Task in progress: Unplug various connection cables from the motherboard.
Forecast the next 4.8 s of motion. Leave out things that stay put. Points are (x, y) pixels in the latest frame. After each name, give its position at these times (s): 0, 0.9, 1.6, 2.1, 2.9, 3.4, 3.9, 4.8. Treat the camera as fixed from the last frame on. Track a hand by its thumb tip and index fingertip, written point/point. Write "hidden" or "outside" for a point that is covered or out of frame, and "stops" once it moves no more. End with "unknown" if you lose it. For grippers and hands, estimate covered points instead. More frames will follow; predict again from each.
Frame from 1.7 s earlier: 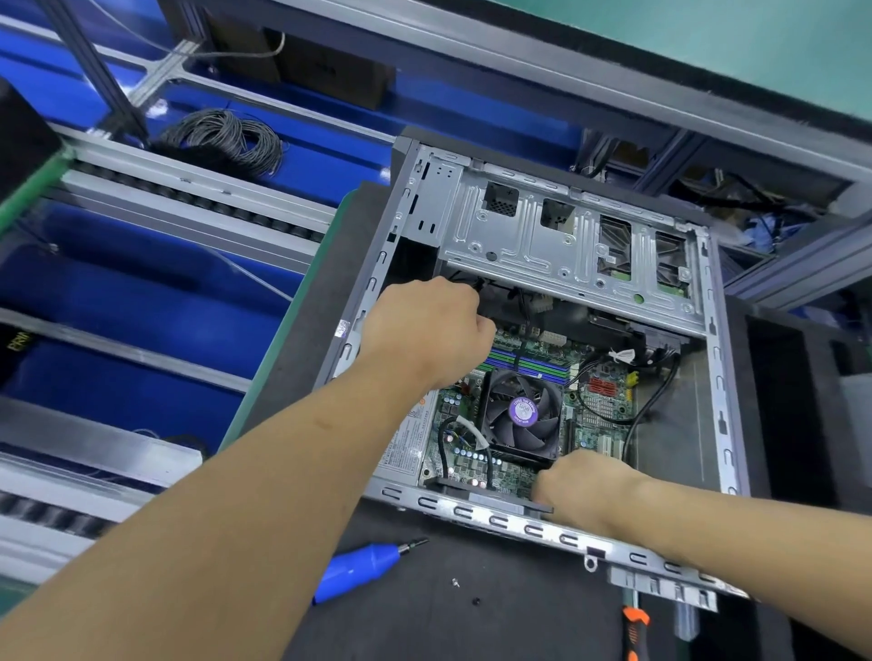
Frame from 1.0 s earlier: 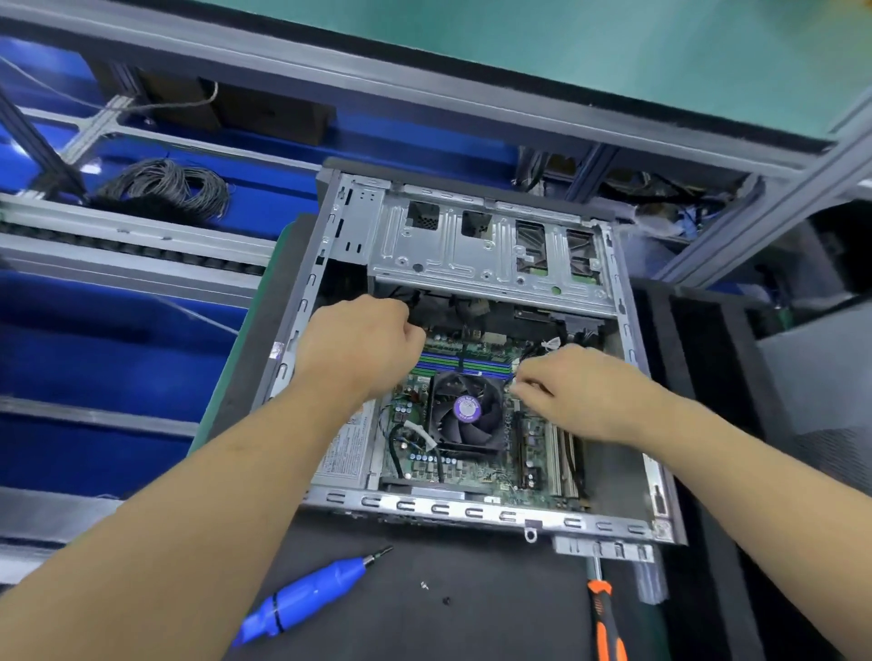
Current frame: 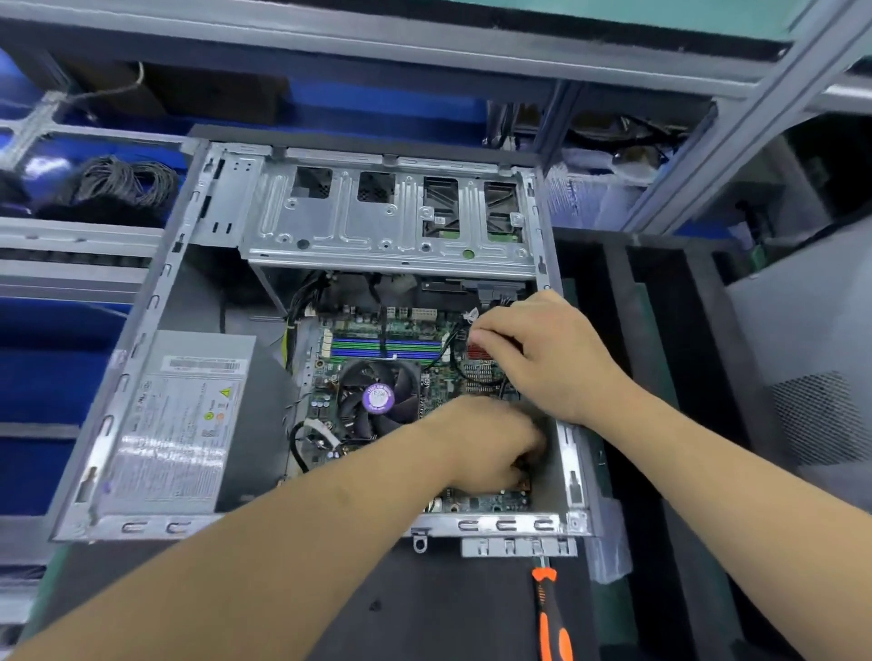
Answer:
black cable with orange connector: (505, 383) (473, 379) (493, 327) (482, 328) (438, 392) (444, 376) stops
left hand: (515, 461)/(520, 455) (493, 462)/(460, 464) (507, 393)/(499, 377) (514, 393)/(491, 397) (337, 353)/(314, 364) (320, 333)/(307, 348) (323, 329)/(308, 350) (328, 339)/(304, 351)
right hand: (471, 327)/(468, 339) (471, 322)/(483, 347) (544, 302)/(532, 294) (542, 302)/(532, 298) (499, 344)/(501, 348) (507, 364)/(512, 354) (523, 339)/(517, 355) (524, 343)/(517, 348)

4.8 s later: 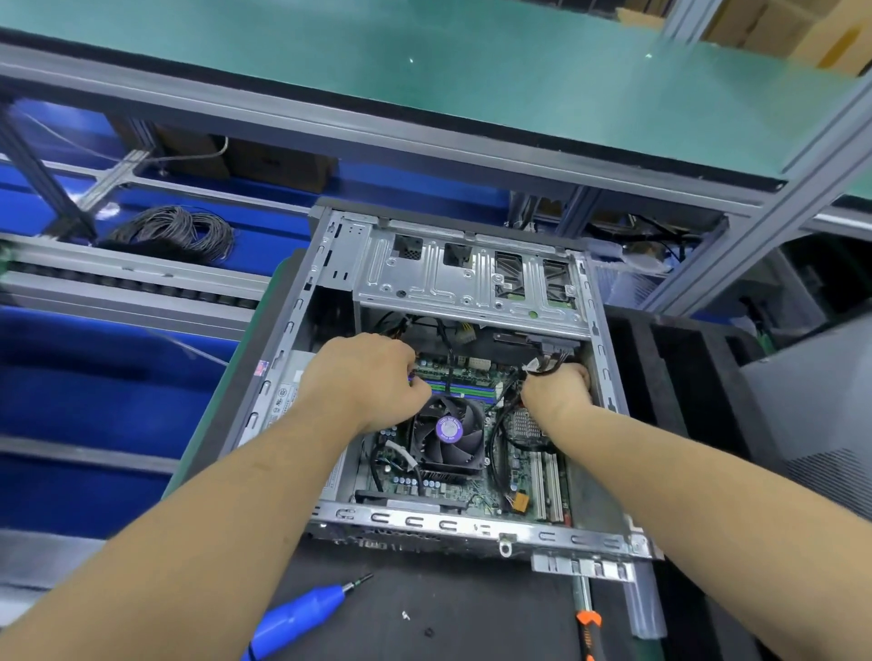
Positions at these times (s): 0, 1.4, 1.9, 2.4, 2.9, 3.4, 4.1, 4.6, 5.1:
right hand: (571, 397)/(561, 403) (551, 397)/(538, 407) (551, 398)/(532, 406) (541, 388)/(530, 382) (543, 388)/(531, 384) (545, 392)/(533, 386) (542, 391)/(534, 384) (543, 389)/(533, 386) (553, 396)/(540, 398)

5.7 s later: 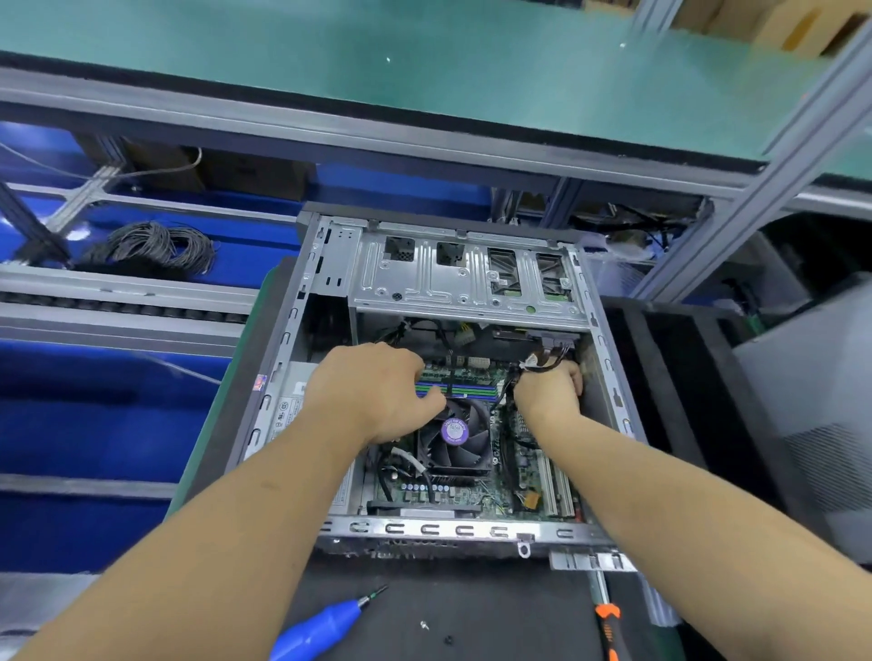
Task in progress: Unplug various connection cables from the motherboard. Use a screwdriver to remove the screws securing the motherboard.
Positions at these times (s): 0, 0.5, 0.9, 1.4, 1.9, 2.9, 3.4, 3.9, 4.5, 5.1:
orange and black long screwdriver: (608, 613) (608, 613) (608, 613) hidden hidden (612, 638) (673, 582) (761, 282) (589, 95) (432, 167)
left hand: (435, 387)/(404, 389) (414, 377)/(397, 388) (361, 353)/(359, 377) (365, 346)/(359, 370) (367, 346)/(362, 373) (365, 366)/(353, 380) (367, 369)/(356, 393) (382, 372)/(369, 383) (391, 378)/(378, 398) (374, 373)/(375, 392)
right hand: (560, 399)/(554, 406) (503, 424)/(499, 427) (447, 374)/(439, 364) (403, 368)/(395, 362) (425, 355)/(396, 349) (603, 620)/(629, 626) (648, 549)/(642, 553) (774, 323)/(836, 269) (639, 8)/outside (418, 117)/(425, 8)

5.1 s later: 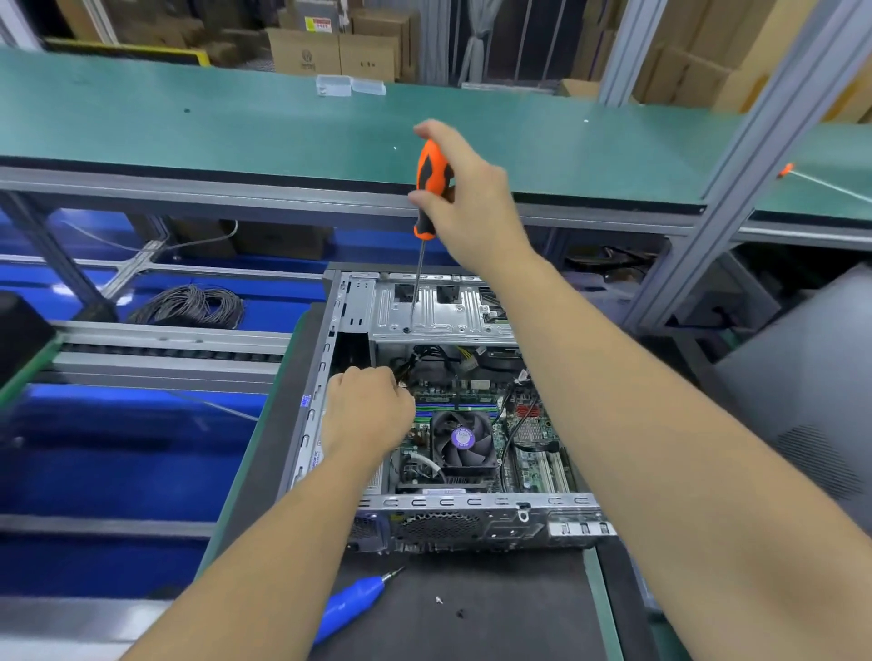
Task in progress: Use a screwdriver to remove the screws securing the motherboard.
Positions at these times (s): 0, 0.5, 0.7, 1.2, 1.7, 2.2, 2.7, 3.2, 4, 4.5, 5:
orange and black long screwdriver: (425, 229) (424, 211) (416, 201) (415, 204) (404, 239) (409, 252) (406, 259) (406, 260) (406, 259) (402, 259) (413, 257)
left hand: (389, 386)/(390, 402) (401, 398)/(411, 400) (398, 410)/(411, 395) (402, 403)/(398, 397) (394, 400)/(389, 404) (375, 390)/(379, 397) (373, 392)/(381, 398) (373, 390)/(383, 396) (371, 389)/(384, 393) (376, 391)/(387, 394) (389, 376)/(385, 386)
right hand: (413, 199)/(415, 136) (416, 171)/(424, 90) (408, 156)/(416, 70) (407, 159)/(420, 74) (393, 205)/(394, 127) (402, 221)/(411, 145) (397, 231)/(406, 156) (398, 232)/(411, 159) (398, 230)/(413, 157) (380, 221)/(389, 186) (404, 211)/(397, 189)

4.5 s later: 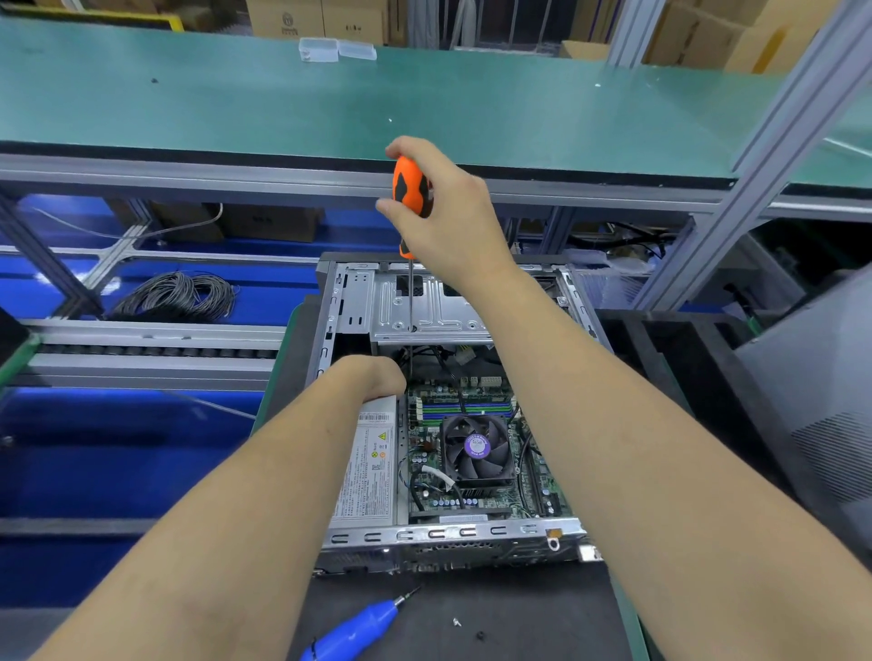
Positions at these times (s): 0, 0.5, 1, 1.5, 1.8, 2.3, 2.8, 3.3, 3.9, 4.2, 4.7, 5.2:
left hand: (379, 391)/(391, 394) (394, 377)/(390, 388) (401, 381)/(372, 407) (351, 356)/(356, 355) (344, 342)/(332, 328) (359, 345)/(332, 322) (368, 345)/(333, 312) stops
right hand: (381, 207)/(389, 164) (409, 195)/(399, 168) (389, 215)/(378, 154) (380, 178)/(398, 161) (395, 179)/(398, 166) (406, 188)/(388, 164) (391, 190)/(386, 172) (388, 196)/(396, 185) (364, 168)/(417, 203) (396, 190)/(385, 153) (389, 184)/(423, 190) (403, 200)/(393, 188)

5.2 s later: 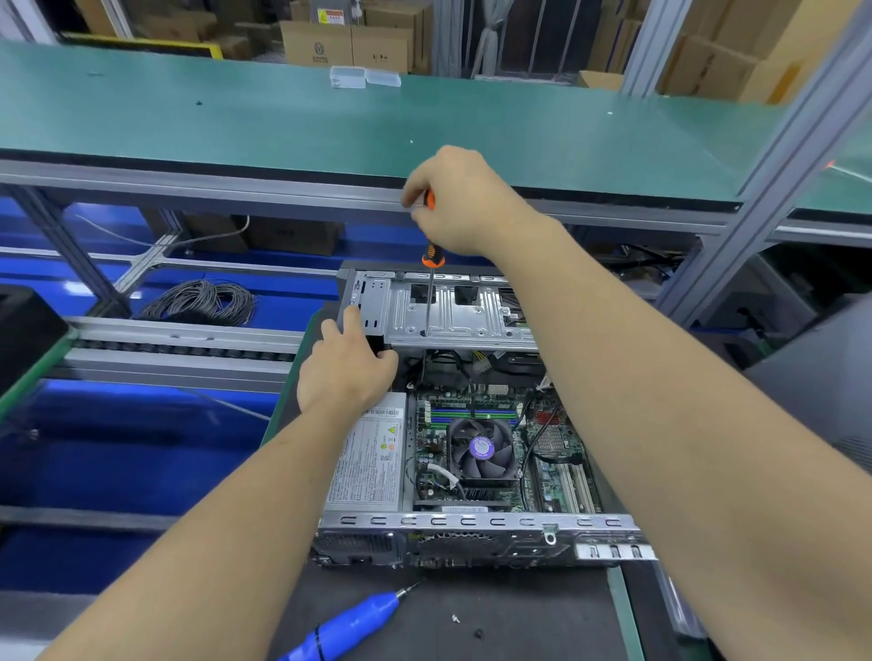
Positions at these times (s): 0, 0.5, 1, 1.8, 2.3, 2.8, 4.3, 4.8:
orange and black long screwdriver: (433, 259) (431, 257) (435, 256) (434, 255) (431, 258) (432, 252) (439, 204) (435, 207)
left hand: (381, 348)/(352, 313) (382, 347)/(352, 310) (381, 347)/(350, 309) (382, 348)/(351, 309) (383, 348)/(351, 309) (383, 349)/(352, 309) (433, 403)/(432, 397) (431, 374)/(426, 368)
right hand: (420, 212)/(412, 202) (423, 209)/(418, 204) (413, 200)/(438, 205) (408, 212)/(431, 207) (422, 220)/(407, 193) (443, 240)/(420, 175) (450, 179)/(430, 97) (451, 182)/(424, 105)

